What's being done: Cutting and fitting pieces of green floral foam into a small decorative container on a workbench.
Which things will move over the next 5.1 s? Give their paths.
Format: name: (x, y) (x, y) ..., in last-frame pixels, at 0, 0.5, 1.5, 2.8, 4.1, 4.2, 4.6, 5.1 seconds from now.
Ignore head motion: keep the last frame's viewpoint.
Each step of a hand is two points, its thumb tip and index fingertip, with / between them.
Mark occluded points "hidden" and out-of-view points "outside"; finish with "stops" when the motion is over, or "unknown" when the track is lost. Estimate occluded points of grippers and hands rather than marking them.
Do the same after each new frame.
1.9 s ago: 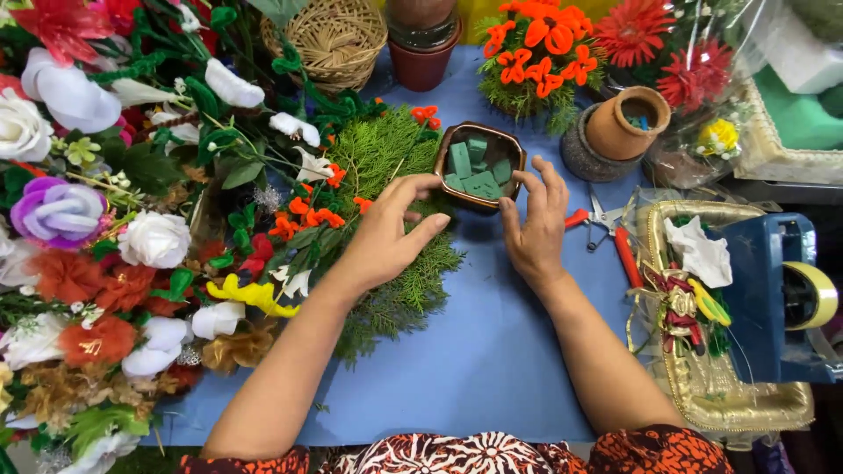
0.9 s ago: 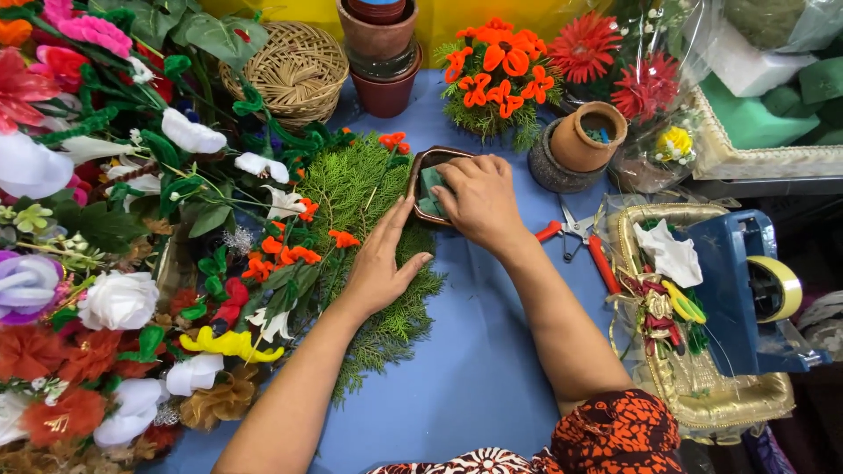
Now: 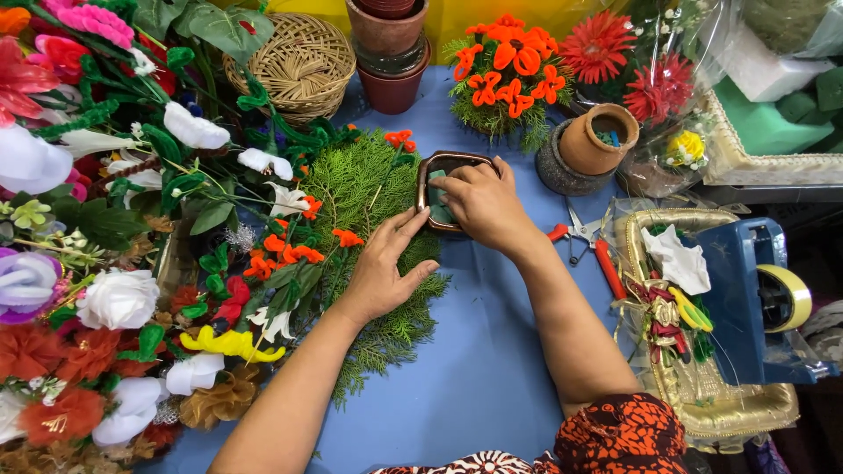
right hand: (443, 198)/(437, 184) (455, 198)/(434, 189) (446, 201)/(446, 189) (470, 186)/(455, 177) (455, 197)/(462, 197) (459, 197)/(462, 195) (479, 189)/(471, 181) (482, 200)/(478, 186)

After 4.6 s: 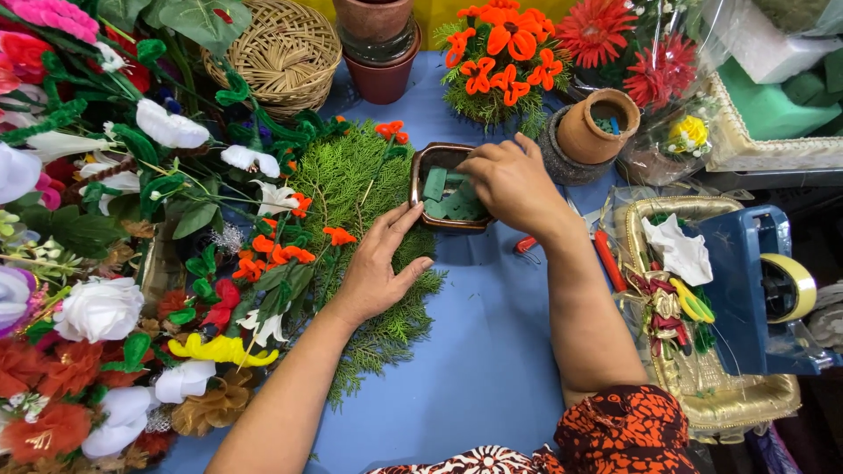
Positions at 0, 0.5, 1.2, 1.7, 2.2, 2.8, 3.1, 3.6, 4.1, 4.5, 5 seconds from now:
small green foam scrap: (456, 179) (455, 181) (457, 182) (463, 183) (457, 181) (465, 182) (470, 183) (480, 184) (471, 181) (466, 166) (457, 179)
right hand: (473, 181)/(465, 173) (477, 192)/(473, 178) (463, 194)/(459, 173) (471, 191)/(472, 173) (477, 177)/(473, 174) (459, 180)/(470, 171) (474, 180)/(450, 157) (482, 173)/(488, 146) (472, 194)/(480, 163) (474, 182)/(474, 154) (459, 189)/(462, 171)

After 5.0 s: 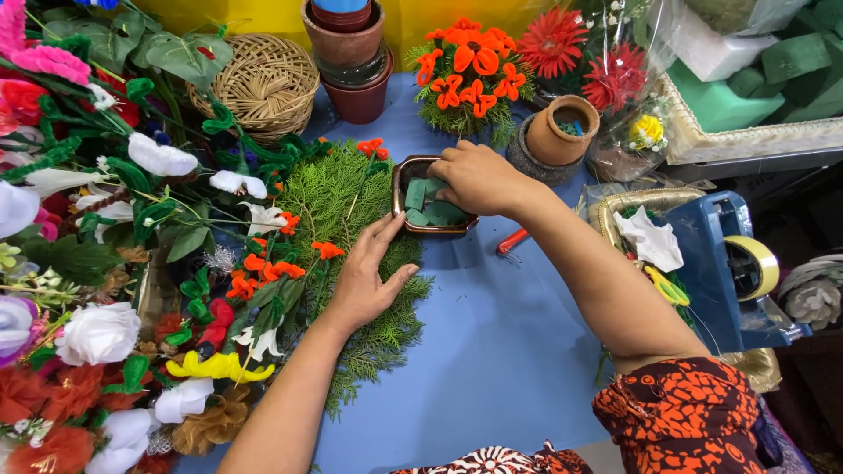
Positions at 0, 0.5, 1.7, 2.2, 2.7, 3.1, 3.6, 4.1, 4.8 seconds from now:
right hand: (439, 197)/(440, 179) (434, 179)/(443, 178) (443, 173)/(449, 174) (451, 181)/(451, 175) (444, 203)/(434, 179) (440, 175)/(441, 178) stops

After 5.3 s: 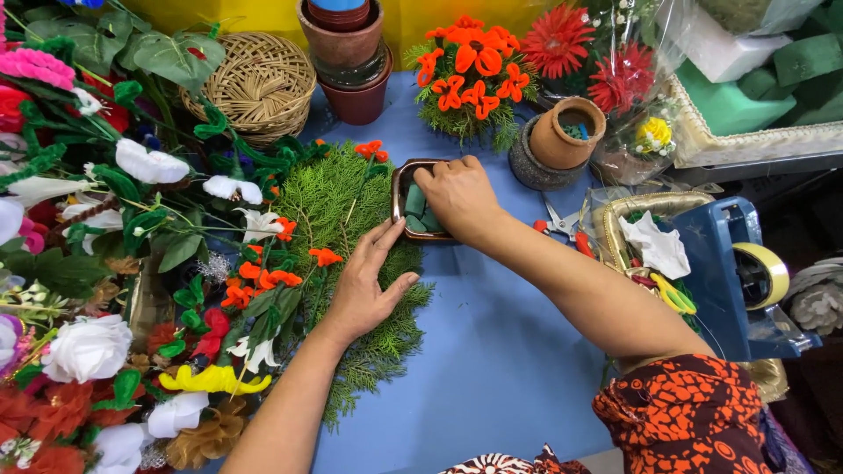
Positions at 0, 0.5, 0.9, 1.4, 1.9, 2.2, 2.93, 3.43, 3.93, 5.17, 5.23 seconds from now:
right hand: (432, 183)/(432, 185) (436, 198)/(433, 203) (439, 202)/(428, 203) (454, 197)/(441, 199) (443, 201)/(436, 206) (444, 203)/(436, 203) (514, 245)/(531, 231) (588, 252)/(592, 233) (634, 225)/(632, 209) unknown

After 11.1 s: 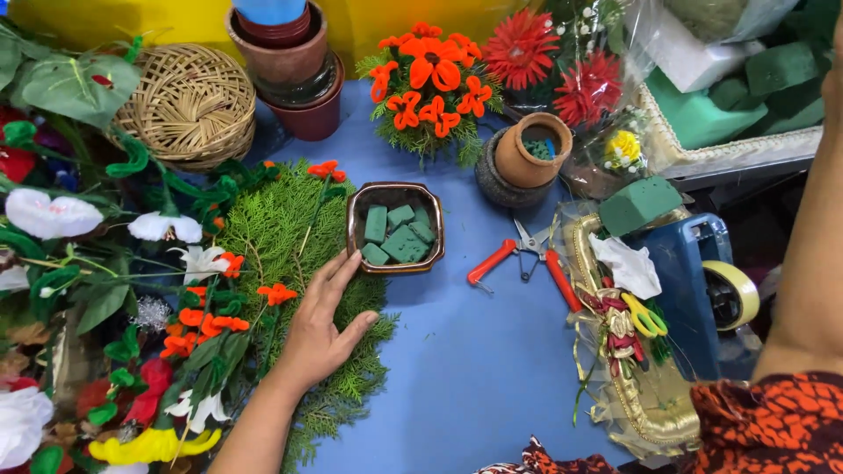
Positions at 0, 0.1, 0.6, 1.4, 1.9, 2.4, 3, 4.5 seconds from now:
large square green floral foam block: hidden hidden (534, 189) (427, 229) (396, 225) (391, 237) (393, 236) (423, 268)
left hand: (374, 315)/(358, 255) (373, 317)/(357, 255) (375, 321)/(356, 259) (375, 321)/(356, 258) (376, 323)/(353, 255) (376, 323)/(353, 257) (376, 323)/(355, 257) (373, 318)/(337, 258)
right hand: (799, 7)/outside (801, 13)/outside (537, 243)/(584, 161) (447, 269)/(457, 210) (425, 256)/(419, 200) (411, 267)/(408, 209) (409, 264)/(403, 203) (440, 289)/(444, 230)

